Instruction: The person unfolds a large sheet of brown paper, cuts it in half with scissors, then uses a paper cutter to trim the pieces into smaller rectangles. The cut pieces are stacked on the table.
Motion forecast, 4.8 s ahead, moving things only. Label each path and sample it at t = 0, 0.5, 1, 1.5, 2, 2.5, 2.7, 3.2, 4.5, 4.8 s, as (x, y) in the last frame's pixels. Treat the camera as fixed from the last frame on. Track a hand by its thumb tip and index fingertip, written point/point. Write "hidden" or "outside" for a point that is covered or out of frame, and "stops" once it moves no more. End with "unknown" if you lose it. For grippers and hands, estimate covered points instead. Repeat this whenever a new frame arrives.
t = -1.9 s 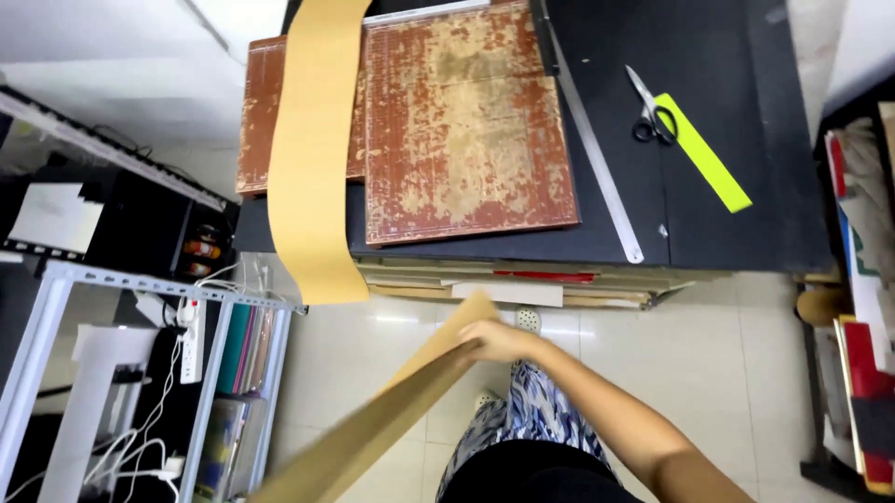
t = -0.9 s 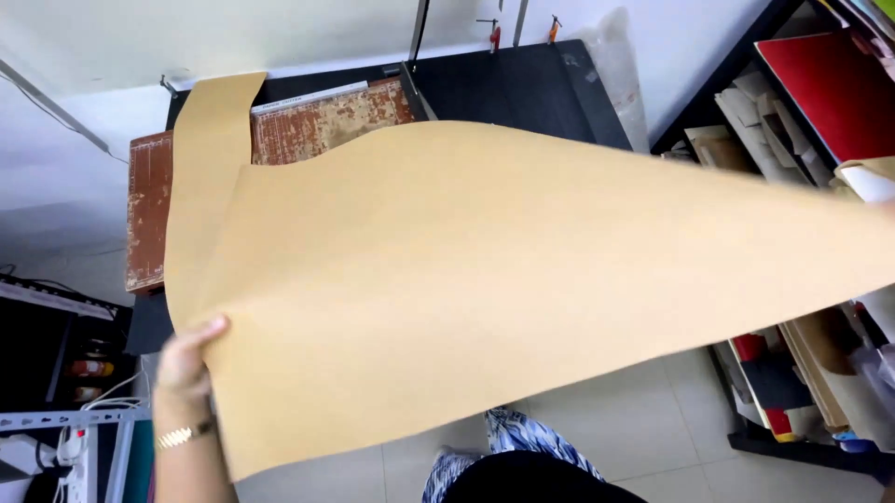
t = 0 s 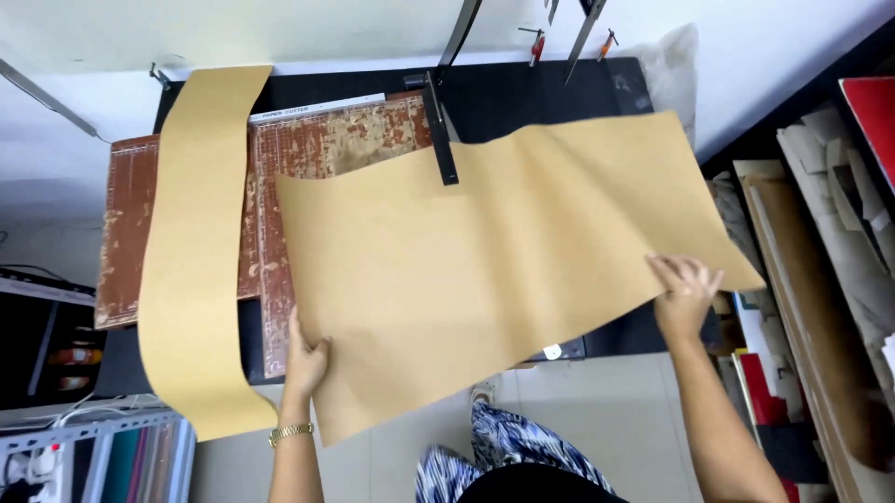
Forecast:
large brown paper sheet: (503, 251) (521, 222) (506, 236) (585, 239) (672, 216) (538, 276) (529, 274) (692, 227) (523, 210) (514, 194)
left hand: (327, 337)/(297, 301) (352, 284)/(322, 246) (331, 293)/(308, 258) (447, 304)/(423, 265) (491, 266)/(482, 223) (401, 303)/(396, 257) (386, 308)/(382, 260) (474, 287)/(472, 246) (418, 221)/(384, 201) (391, 192)/(374, 159)
right hand: (668, 289)/(654, 259) (642, 293)/(651, 276) (714, 273)/(729, 301) (799, 243)/(805, 238) outside (735, 316)/(729, 323) (726, 318)/(726, 325) outside (543, 298)/(546, 267) (534, 300)/(530, 269)

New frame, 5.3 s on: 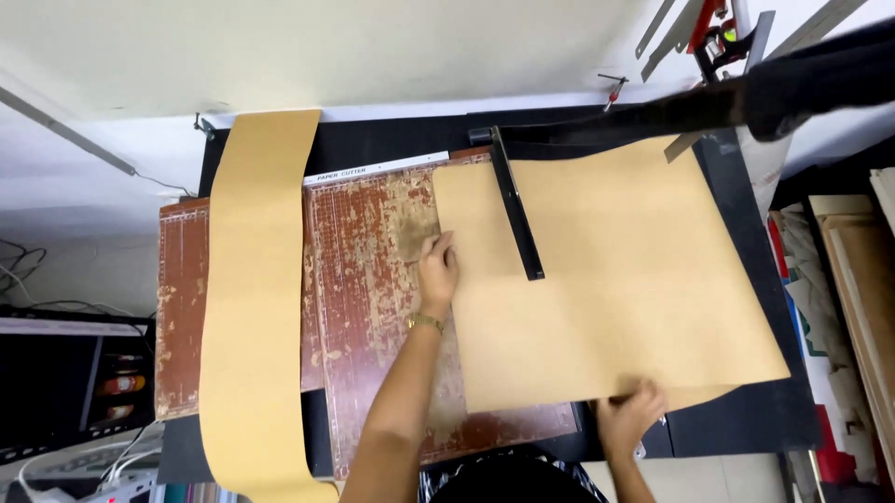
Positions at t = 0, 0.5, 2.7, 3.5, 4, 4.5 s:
large brown paper sheet: (601, 279) (605, 280) (588, 264) (610, 274) (622, 273) (633, 271)
black paper cutter blade arm: (685, 112) (685, 112) hidden (552, 315) (550, 303) (547, 298)
left hand: (450, 252)/(452, 235) (446, 248)/(447, 228) (471, 241)/(454, 216) (484, 256)/(467, 227) unknown
right hand: (600, 398)/(628, 380) (576, 401)/(577, 395) unknown

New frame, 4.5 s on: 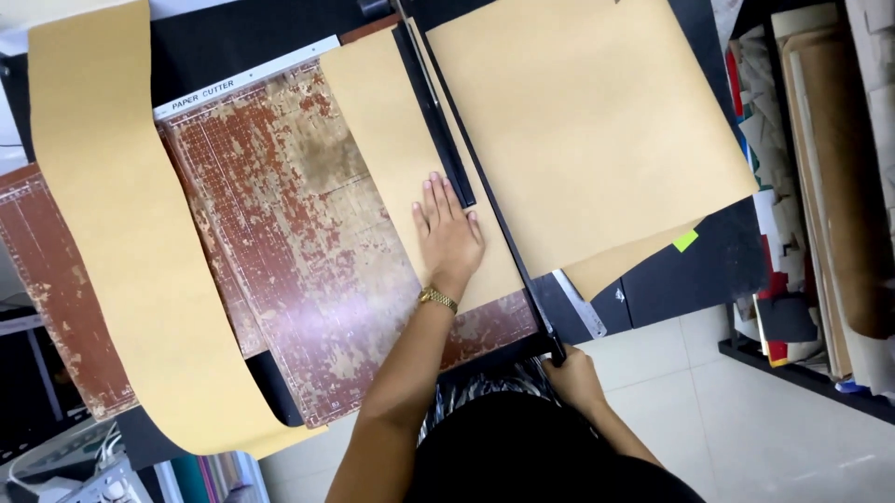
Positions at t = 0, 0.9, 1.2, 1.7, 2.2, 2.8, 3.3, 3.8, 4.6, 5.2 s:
large brown paper sheet: (587, 140) (587, 140) (587, 140) (587, 140) (587, 140) (587, 140) (587, 140) (587, 140) (583, 160) (600, 169)
black paper cutter blade arm: (492, 203) (591, 257) (595, 249) (615, 192) (618, 180) (591, 152) (582, 130) (620, 162) (621, 175) (621, 175)
short brown paper rectangle: (406, 175) (427, 189) (428, 178) (428, 197) (466, 271) (457, 281) (71, 327) (170, 307) (179, 309) (179, 309)
left hand: (471, 213)/(445, 180) (390, 160)/(355, 155) (390, 165)/(355, 150) (458, 232)/(394, 222) (467, 320)/(425, 277) (440, 360)/(417, 335) (121, 425)/(80, 410) (261, 308)/(213, 291) (494, 348)/(481, 306) (517, 291)/(511, 265)
right hand: (551, 364)/(554, 371) (815, 402)/(686, 355) (809, 375)/(687, 337) outside/(739, 241) (878, 263)/(745, 193) (841, 235)/(736, 138) (800, 234)/(724, 224) (791, 285)/(783, 172) (666, 214)/(677, 210) (646, 219)/(658, 212)

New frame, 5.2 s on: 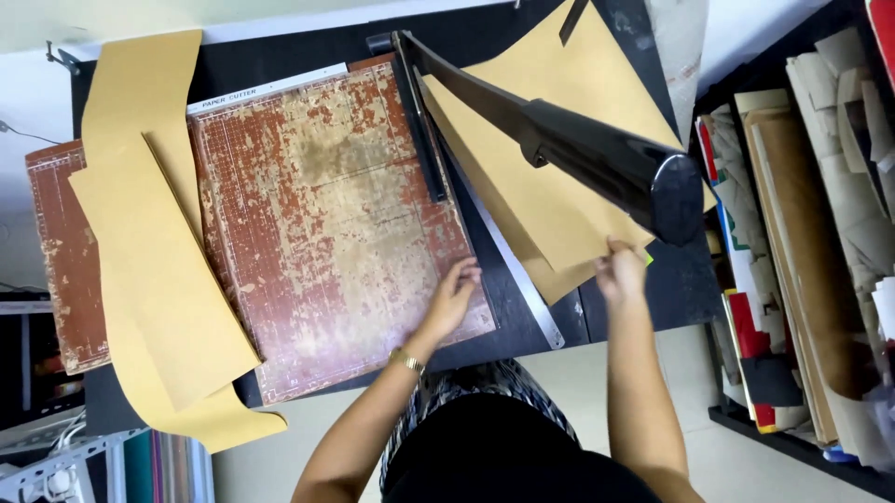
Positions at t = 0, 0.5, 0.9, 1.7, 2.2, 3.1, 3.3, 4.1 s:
large brown paper sheet: (566, 189) (597, 233) (565, 231) (497, 179) (483, 170) (497, 162) (496, 158) (521, 153)
black paper cutter blade arm: (524, 126) (524, 126) (524, 126) (524, 126) (524, 126) (483, 212) (472, 214) (467, 210)
left hand: (476, 279)/(475, 257) (500, 218)/(479, 214) (459, 232)/(425, 218) (373, 187)/(361, 155) (366, 171)/(353, 147) (370, 169)/(356, 141) (372, 166)/(358, 139) (438, 219)/(419, 185)
right hand: (607, 236)/(619, 232) (674, 300)/(679, 288) (651, 303)/(653, 292) (515, 284)/(515, 286) (559, 268)/(553, 286) (550, 371)/(566, 339) (520, 376)/(530, 372) (513, 368)/(518, 369)

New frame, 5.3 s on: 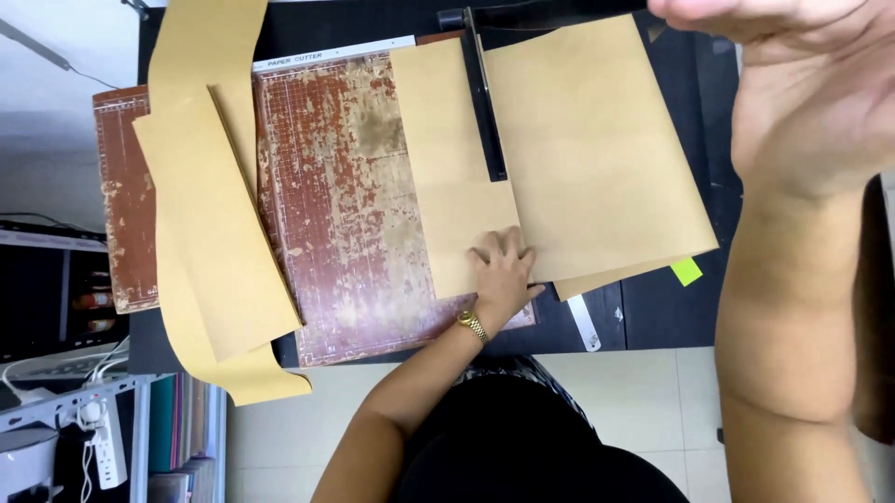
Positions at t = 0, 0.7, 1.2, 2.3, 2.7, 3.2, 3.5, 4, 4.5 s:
large brown paper sheet: (594, 154) (597, 157) (596, 154) (599, 155) (590, 153) (608, 174) (617, 202) (623, 229) (541, 191)
short brown paper rectangle: (454, 168) (411, 178) (162, 224) (205, 231) stops
left hand: (543, 286)/(527, 253) (427, 283)/(442, 253) (156, 333)/(137, 319) (259, 336)/(197, 337) (419, 290)/(392, 254) (535, 233)/(521, 207) (548, 192)/(506, 174) (530, 238)/(500, 195) (433, 163)/(423, 127)

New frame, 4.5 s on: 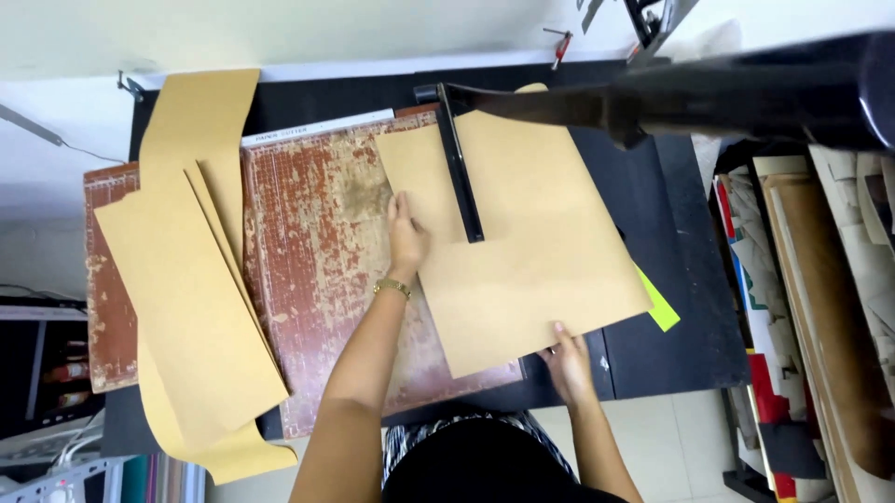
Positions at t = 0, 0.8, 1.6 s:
large brown paper sheet: (517, 245) (511, 222) (529, 221)
left hand: (413, 223)/(403, 190) (398, 209)/(394, 176) (406, 199)/(392, 174)
right hand: (558, 323)/(559, 314) (611, 287)/(609, 259) (587, 353)/(582, 340)

